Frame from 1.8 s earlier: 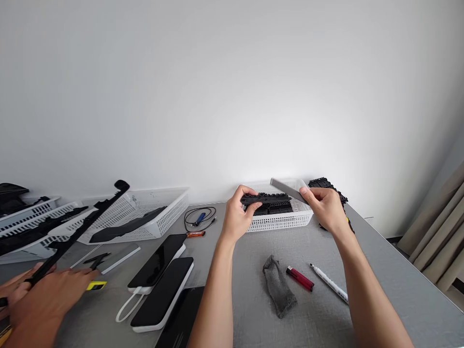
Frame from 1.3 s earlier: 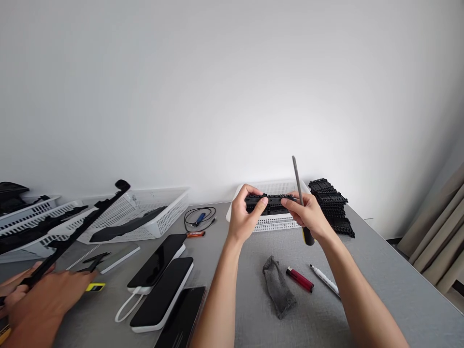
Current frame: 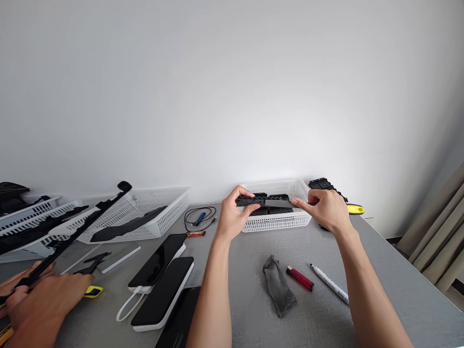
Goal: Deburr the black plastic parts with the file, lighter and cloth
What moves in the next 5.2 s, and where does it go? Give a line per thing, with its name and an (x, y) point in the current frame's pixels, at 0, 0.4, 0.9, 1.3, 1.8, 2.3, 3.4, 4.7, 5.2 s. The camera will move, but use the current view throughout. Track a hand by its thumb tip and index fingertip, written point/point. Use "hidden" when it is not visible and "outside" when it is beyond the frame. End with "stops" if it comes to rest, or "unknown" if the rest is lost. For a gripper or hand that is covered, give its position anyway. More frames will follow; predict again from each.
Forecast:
black plastic plate part: (261, 201) (260, 201) (266, 203) (265, 202) (261, 201) (262, 202) (265, 199) (273, 192) (267, 207)
metal file with yellow and black handle: (314, 206) (315, 206) (301, 198) (300, 200) (336, 241) (344, 269) hidden (344, 276) (344, 276)
left hand: (259, 203)/(251, 199) (259, 203)/(250, 199) (262, 202)/(254, 198) (262, 202)/(257, 198) (256, 200)/(252, 196) (259, 201)/(255, 196) (262, 201)/(260, 198) (267, 202)/(265, 188) (256, 200)/(261, 197)
right hand: (291, 199)/(317, 209) (294, 200)/(320, 209) (287, 196)/(287, 198) (286, 199)/(288, 198) (320, 233)/(319, 227) (330, 263)/(326, 259) (289, 218)/(278, 213) (286, 185)/(279, 181) (288, 184)/(283, 180)

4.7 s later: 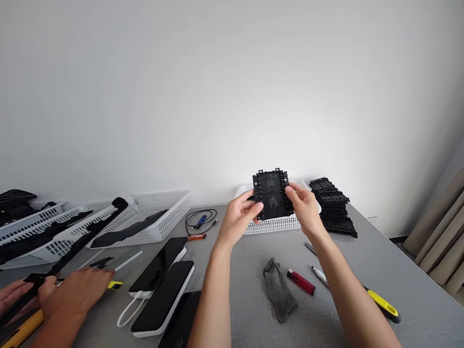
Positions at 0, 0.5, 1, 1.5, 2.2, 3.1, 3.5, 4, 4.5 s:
black plastic plate part: (272, 194) (266, 209) (266, 219) (266, 196) stops
left hand: (266, 204)/(264, 190) (254, 202)/(260, 199) (261, 200)/(257, 193) (264, 201)/(264, 194) (255, 193)/(255, 194) (255, 193)/(253, 190) stops
right hand: (285, 187)/(278, 183) (286, 185)/(282, 181) (271, 208)/(266, 207) (279, 194)/(282, 193) (279, 195)/(283, 196) (278, 200)/(285, 204) (281, 198)/(288, 202) stops

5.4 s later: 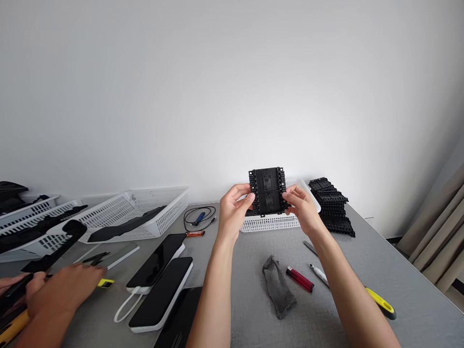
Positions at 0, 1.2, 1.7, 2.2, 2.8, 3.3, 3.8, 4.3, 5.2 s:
gray cloth: (278, 287) (278, 287) (278, 287) (278, 287) (278, 287) (278, 287) (278, 287) (278, 287) (271, 277)
right hand: (282, 194)/(289, 198) (282, 194)/(288, 198) (282, 194)/(288, 198) (282, 194)/(288, 198) (282, 195)/(289, 198) (283, 193)/(288, 197) (284, 196)/(288, 197) (309, 256)/(304, 254) (273, 260)/(272, 266)

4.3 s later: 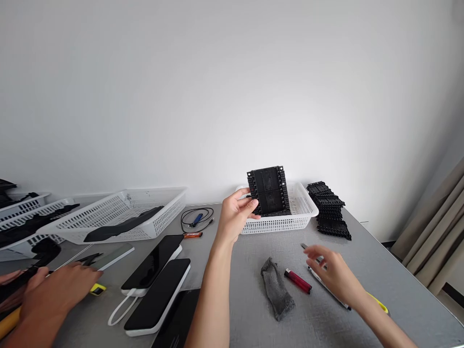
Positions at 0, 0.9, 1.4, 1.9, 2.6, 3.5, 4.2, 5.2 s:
black plastic plate part: (269, 190) (269, 190) (267, 196) (262, 202) (258, 207) (252, 206) (254, 206) (258, 208)
gray cloth: (276, 288) (271, 278) (291, 196) (281, 188) (268, 189) (263, 189) (264, 189) (262, 194)
left hand: (263, 200)/(257, 190) (263, 198)/(256, 190) (261, 200)/(261, 192) (240, 183)/(267, 186) (241, 184)/(264, 187) (233, 184)/(256, 185) (236, 184)/(258, 186) (248, 187)/(261, 189)
right hand: (308, 258)/(303, 256) (272, 262)/(272, 268) (286, 187)/(277, 183) (284, 195)/(275, 181) (285, 208)/(269, 180) (279, 208)/(264, 185) (282, 206)/(267, 183) (274, 215)/(265, 194)

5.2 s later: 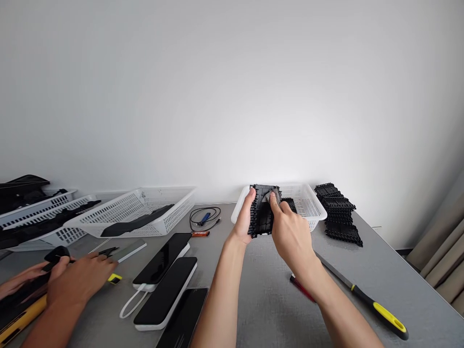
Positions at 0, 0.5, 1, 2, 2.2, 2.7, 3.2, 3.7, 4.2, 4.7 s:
black plastic plate part: (265, 210) (254, 206) (267, 212) (265, 210) (270, 213) (253, 204) (272, 211) (250, 202) (263, 202) (263, 207)
gray cloth: (269, 195) (263, 227) (268, 195) (269, 194) (262, 200) (248, 231) (260, 196) (261, 209) (278, 189) (288, 189)
left hand: (255, 188)/(269, 189) (236, 185)/(255, 187) (256, 188)/(272, 193) (250, 187)/(268, 197) (255, 190)/(266, 208) (231, 184)/(258, 188) (259, 192)/(269, 191) (231, 185)/(263, 187) (265, 191)/(262, 184) (269, 195)/(266, 186)
right hand: (282, 217)/(272, 195) (276, 229)/(264, 228) (279, 216)/(267, 193) (283, 209)/(271, 189) (272, 216)/(262, 194) (263, 237)/(250, 239) (273, 219)/(258, 193) (278, 225)/(257, 209) (282, 200)/(276, 184) (291, 199)/(280, 188)

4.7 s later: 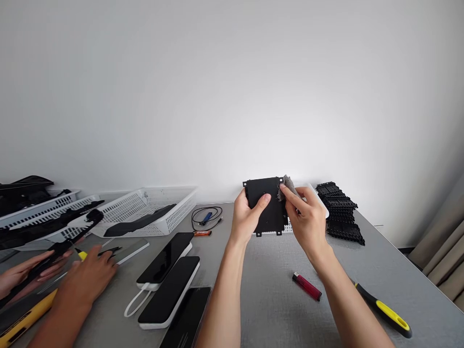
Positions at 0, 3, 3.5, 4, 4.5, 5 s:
black plastic plate part: (264, 206) hidden (276, 216) (255, 192) (266, 190) (277, 206)
gray cloth: (289, 188) (281, 193) (270, 204) (283, 198) (290, 210) (294, 201)
right hand: (292, 198)/(280, 186) (288, 202)/(276, 195) (276, 209)/(262, 209) (288, 204)/(281, 203) (289, 191)/(288, 192) (295, 189)/(293, 190)

